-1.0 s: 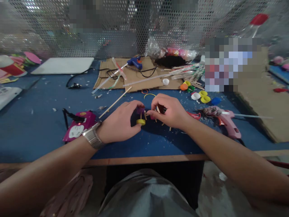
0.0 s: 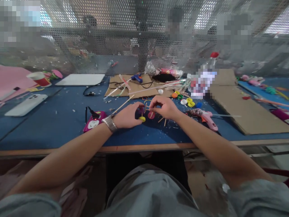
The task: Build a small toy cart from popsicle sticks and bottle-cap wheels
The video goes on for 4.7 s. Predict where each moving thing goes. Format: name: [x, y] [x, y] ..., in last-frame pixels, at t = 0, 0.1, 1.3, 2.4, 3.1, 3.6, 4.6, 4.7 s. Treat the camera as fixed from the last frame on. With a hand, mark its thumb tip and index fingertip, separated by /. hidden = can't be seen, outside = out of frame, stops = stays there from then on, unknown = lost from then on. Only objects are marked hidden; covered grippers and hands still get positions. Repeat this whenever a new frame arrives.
left hand: [142, 120]/[145, 108] [142, 121]/[145, 107] [146, 110]/[146, 109] [144, 119]/[145, 110] stops
right hand: [148, 110]/[151, 108] [148, 111]/[151, 109] [148, 112]/[150, 111] [153, 112]/[153, 109] stops

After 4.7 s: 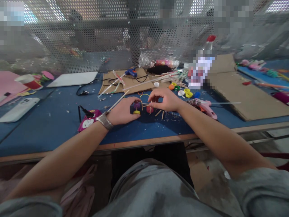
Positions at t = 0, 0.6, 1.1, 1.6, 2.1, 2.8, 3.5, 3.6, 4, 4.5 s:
axle with purple and yellow bottle-cap wheels: [137, 108] [137, 108] [135, 104] [137, 98] [127, 79] [140, 75] [135, 117] [138, 120] [139, 124] [141, 124]
left hand: [139, 115]/[141, 102] [139, 114]/[141, 102] [138, 110]/[139, 95] [139, 105]/[140, 83] [134, 90]/[129, 66] [148, 84]/[136, 60] [140, 123]/[135, 107] [142, 125]/[137, 110] [152, 131]/[140, 113] [150, 128]/[140, 115]
right hand: [149, 105]/[149, 103] [149, 106]/[149, 103] [150, 105]/[149, 103] [150, 105]/[148, 105] [147, 103]/[146, 102] [144, 102]/[145, 101] [149, 103]/[145, 102] [148, 103]/[145, 102] [146, 104]/[143, 102] [144, 105]/[142, 103]

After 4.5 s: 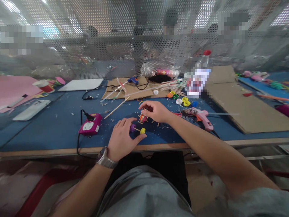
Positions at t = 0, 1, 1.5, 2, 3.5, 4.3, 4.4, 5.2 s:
wooden stick frame with orange and pink cap wheel: [143, 118] [142, 118] [143, 114] [142, 112] [137, 109] [137, 115] [137, 115] [137, 117]
short wooden stick: [154, 120] [154, 120] [154, 120] [154, 120] [154, 121] [150, 122] [150, 121] [143, 112]
left hand: [145, 134]/[137, 121] [138, 131]/[138, 125] [137, 131]/[138, 126] [136, 128]/[135, 121] [140, 106]/[137, 106] [142, 113]/[141, 113] [142, 113]/[141, 114] [143, 113]/[142, 112]
right hand: [142, 112]/[140, 110] [139, 113]/[139, 113] [140, 110]/[140, 109] [142, 106]/[142, 106] [155, 121]/[154, 122] [154, 123]/[153, 123] [153, 122]/[151, 123] [143, 114]/[145, 111]

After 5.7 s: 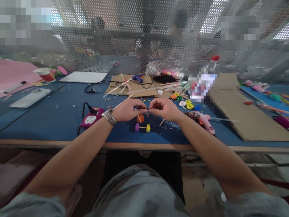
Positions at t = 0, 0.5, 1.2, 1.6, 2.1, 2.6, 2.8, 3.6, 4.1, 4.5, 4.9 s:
axle with purple and yellow bottle-cap wheels: [143, 128] [143, 128] [143, 127] [146, 127] stops
wooden stick frame with orange and pink cap wheel: [141, 115] [140, 115] [137, 107] [135, 108] [133, 120] [135, 120] [134, 120] [132, 119] [133, 120] stops
short wooden stick: [148, 110] [148, 110] [147, 105] [145, 107] [143, 123] stops
left hand: [148, 111]/[146, 112] [148, 112]/[145, 112] [143, 104]/[142, 106] [142, 106]/[141, 107] [142, 121]/[141, 122] [143, 121]/[142, 122] [143, 122]/[141, 122] [140, 120]/[140, 121] [141, 122]/[140, 123] stops
right hand: [149, 112]/[150, 109] [148, 111]/[150, 109] [148, 131]/[146, 126] [150, 124]/[143, 123] [150, 125]/[145, 122] [150, 122]/[145, 121] stops

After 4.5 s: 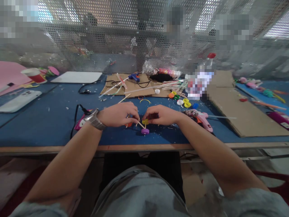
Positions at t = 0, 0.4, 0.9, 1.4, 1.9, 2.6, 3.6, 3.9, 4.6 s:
axle with purple and yellow bottle-cap wheels: [145, 127] [144, 126] [145, 127] [146, 128] [147, 128] [148, 128] [149, 128] [150, 128] [153, 128]
wooden stick frame with orange and pink cap wheel: [131, 122] [131, 122] [133, 122] [134, 122] [134, 123] [135, 124] stops
short wooden stick: [141, 125] [142, 124] [142, 121] [143, 120] [143, 121] [145, 124] [146, 125] [146, 126] [148, 127]
left hand: [139, 123]/[138, 124] [140, 122]/[139, 123] [141, 121]/[140, 121] [143, 120]/[141, 120] [143, 122]/[142, 122] [144, 123]/[142, 123] [145, 124]/[144, 124] stops
right hand: [148, 123]/[143, 121] [147, 123]/[143, 121] [142, 127]/[145, 126] [142, 124]/[146, 125] [143, 126]/[147, 126] [144, 127]/[147, 127] [149, 123]/[146, 123] stops

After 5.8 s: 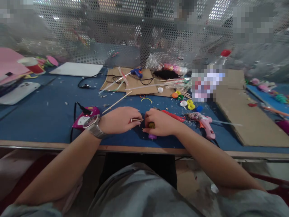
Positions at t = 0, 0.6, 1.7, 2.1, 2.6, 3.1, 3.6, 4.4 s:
axle with purple and yellow bottle-cap wheels: [152, 131] [153, 133] [153, 132] [152, 133] [153, 133] [153, 133] [157, 134] [157, 134]
right hand: [143, 131]/[146, 130] [146, 133]/[142, 128] [145, 132]/[149, 131] [146, 131]/[148, 130] [144, 129]/[146, 128] [146, 127]/[145, 128] [143, 115]/[145, 115] [142, 121]/[144, 112]

